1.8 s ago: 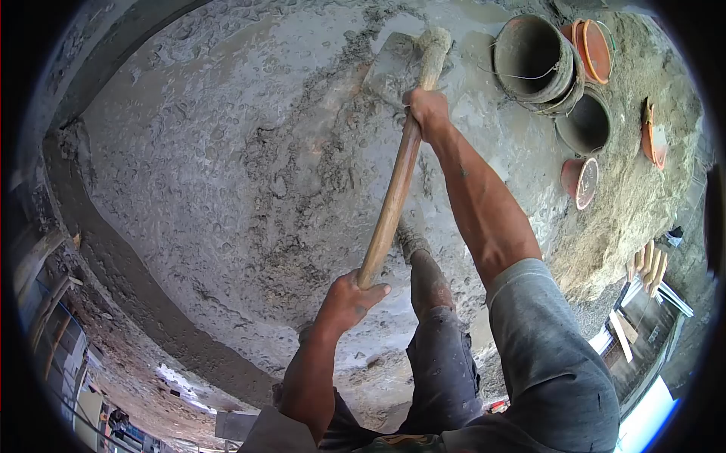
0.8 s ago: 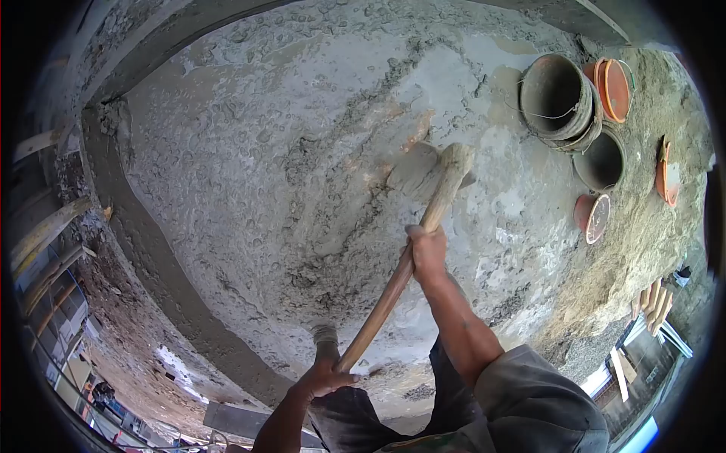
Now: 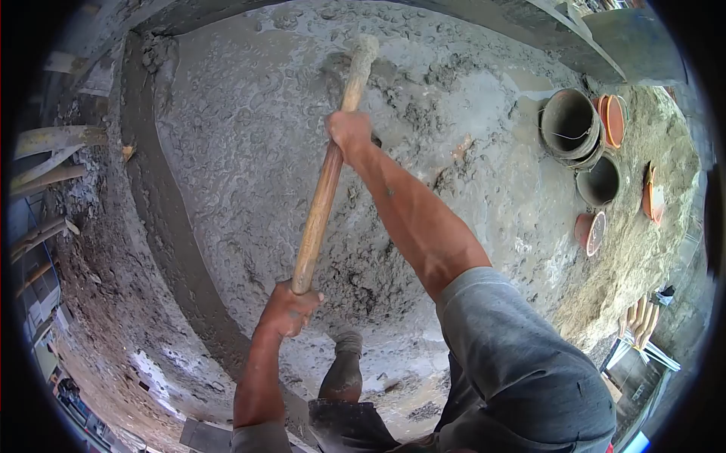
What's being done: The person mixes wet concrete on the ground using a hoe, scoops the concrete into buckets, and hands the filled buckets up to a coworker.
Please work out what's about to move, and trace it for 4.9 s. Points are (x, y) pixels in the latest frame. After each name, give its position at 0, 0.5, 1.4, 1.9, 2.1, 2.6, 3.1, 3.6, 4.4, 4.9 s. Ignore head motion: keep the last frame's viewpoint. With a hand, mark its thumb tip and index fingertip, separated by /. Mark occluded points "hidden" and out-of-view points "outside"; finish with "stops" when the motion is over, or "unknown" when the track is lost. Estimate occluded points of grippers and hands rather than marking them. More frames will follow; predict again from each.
wooden-handled hoe: (335, 156) (360, 298) (391, 228) (449, 294) (479, 160) (418, 278) (512, 216) (558, 148) (388, 350) (493, 197)
left hand: (323, 297)/(313, 302) (368, 433)/(363, 431) (425, 361)/(415, 370) (440, 442)/(425, 444) (473, 277)/(457, 279) (444, 410)/(435, 417) (501, 361)/(484, 365) (558, 221)/(546, 227) outside (420, 337)/(401, 329)
right hand: (337, 121)/(338, 124) (346, 308)/(351, 314) (375, 204)/(375, 211) (442, 303)/(445, 303) (470, 130)/(471, 136) (402, 270)/(402, 273) (515, 217)/(514, 218) (552, 126)/(549, 130) (378, 343)/(375, 346) (489, 184)/(489, 187)

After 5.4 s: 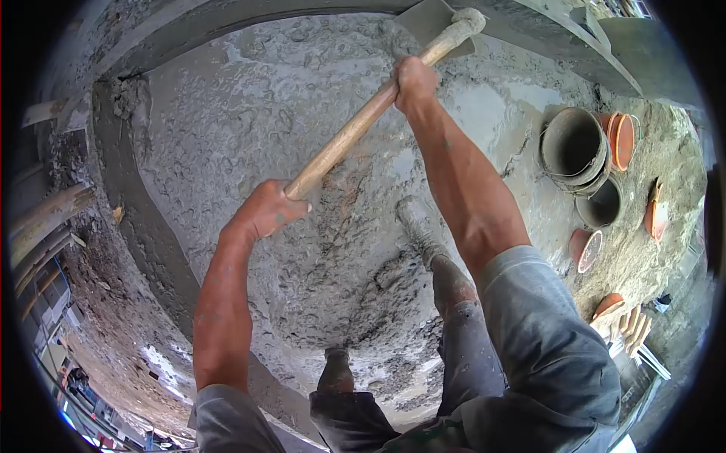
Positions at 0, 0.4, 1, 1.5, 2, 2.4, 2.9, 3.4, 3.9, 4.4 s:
wooden-handled hoe: (383, 100) (256, 224) (364, 375) (379, 168) (370, 347) (419, 311) (422, 178) (371, 362) (368, 185) (268, 278)
left hand: (307, 209)/(295, 207) (282, 349)/(280, 352) outside (360, 285)/(347, 280) (364, 445)/(356, 438) (369, 422)/(361, 416) (396, 300)/(385, 293) outside (295, 277)/(291, 272) (305, 378)/(298, 375)
right hand: (401, 63)/(402, 65) (259, 178)/(262, 180) (351, 379)/(354, 380) (375, 120)/(381, 125) (364, 336)/(367, 338) (402, 317)/(403, 318) (414, 160)/(417, 163) (364, 358)/(367, 361) (379, 143)/(382, 150) (255, 264)/(259, 268)

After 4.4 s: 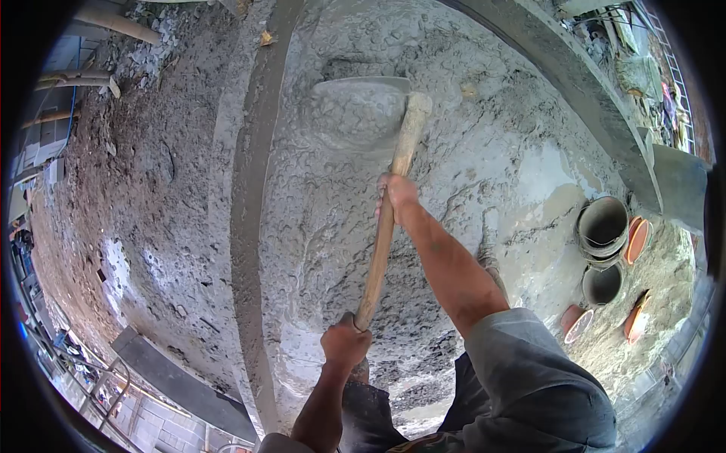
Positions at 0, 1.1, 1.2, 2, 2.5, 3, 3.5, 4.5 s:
wooden-handled hoe: (391, 198) (367, 88) (368, 103) (409, 339) (320, 78) (327, 186) (432, 315) (424, 298)
left hand: (362, 330)/(350, 325) (339, 180)/(327, 176) (327, 193)/(317, 190) (360, 443)/(350, 434) (330, 195)/(325, 197) (376, 355)/(370, 357) (417, 451)/(405, 444) (406, 419)/(392, 412)
right hand: (380, 180)/(382, 186) (371, 57)/(374, 62) (363, 71)/(365, 77) (392, 339)/(397, 341) (314, 45)/(317, 47) (309, 184)/(314, 185) (417, 331)/(420, 333) (412, 296)/(414, 300)

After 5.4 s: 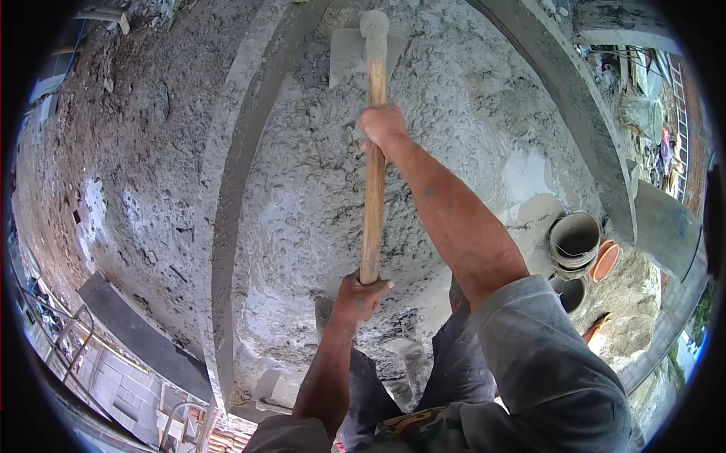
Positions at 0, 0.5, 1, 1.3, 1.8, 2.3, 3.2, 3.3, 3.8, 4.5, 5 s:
wooden-handled hoe: (375, 138) (394, 333) (517, 130) (478, 150) (394, 302) (431, 120) (447, 251) (471, 190) (411, 219) (400, 169) (350, 180)
left hand: (392, 283)/(384, 287) (353, 437)/(343, 432) (469, 225)/(459, 221) (451, 270)/(442, 268) (344, 432)/(330, 427) (385, 254)/(375, 254) (389, 403)/(378, 394) (417, 335)/(404, 331) (403, 354)/(392, 357) (364, 325)/(352, 321) (364, 328)/(357, 328)
right hand: (366, 121)/(365, 129) (382, 339)/(384, 340) (511, 114)/(509, 118) (471, 113)/(472, 115) (386, 290)/(389, 291) (433, 86)/(434, 88) (445, 232)/(447, 233) (472, 159)/(471, 162) (404, 190)/(404, 191) (393, 138)/(393, 140) (339, 151)/(341, 153)

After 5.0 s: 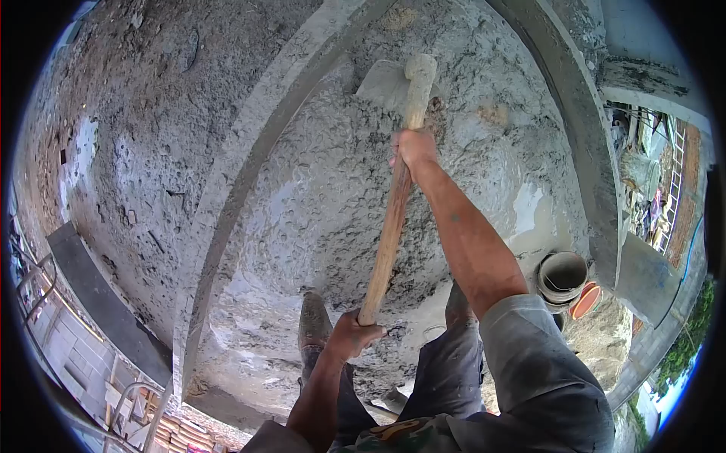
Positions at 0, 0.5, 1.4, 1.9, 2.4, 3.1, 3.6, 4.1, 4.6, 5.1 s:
wooden-handled hoe: (404, 170) (415, 286) (355, 205) (444, 250) (420, 280) (549, 245) (531, 252) (448, 273) (463, 284) (413, 235)
left hand: (386, 330)/(376, 331) (356, 432)/(345, 429) (338, 364)/(329, 357) (369, 391)/(363, 379) (392, 408)/(377, 411) (492, 262)/(491, 254) (503, 243)/(501, 239) (374, 331)/(361, 316) (375, 393)/(361, 380) (402, 372)/(392, 383)
right hand: (395, 139)/(396, 142) (406, 272)/(409, 272) (346, 165)/(348, 170) (447, 225)/(448, 225) (414, 252)/(412, 254) (564, 231)/(561, 232) (536, 247)/(532, 249) (457, 254)/(452, 258) (471, 270)/(472, 271) (404, 199)/(406, 201)

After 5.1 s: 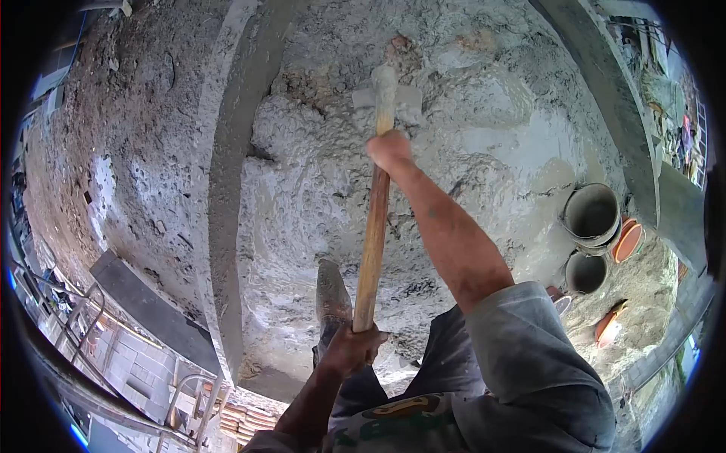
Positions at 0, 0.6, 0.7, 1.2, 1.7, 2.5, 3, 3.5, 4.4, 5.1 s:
wooden-handled hoe: (381, 179) (366, 190) (330, 134) (378, 254) (573, 184) (421, 257) (389, 295) (444, 194) (415, 284) (402, 275)
left hand: (386, 331)/(374, 343) (339, 339)/(332, 331) (328, 295)/(324, 293) (355, 408)/(342, 400) (507, 230)/(501, 222) (365, 369)/(352, 361) (325, 416)/(315, 406) (370, 324)/(362, 312) (300, 366)/(296, 355) (346, 412)/(327, 411)
right hand: (373, 145)/(381, 147) (358, 164)/(362, 163) (317, 101)/(322, 102) (369, 235)/(369, 238) (580, 167)/(578, 169) (422, 231)/(422, 234) (381, 280)/(384, 285) (443, 165)/(444, 170) (423, 261)/(425, 263) (388, 263)/(387, 267)

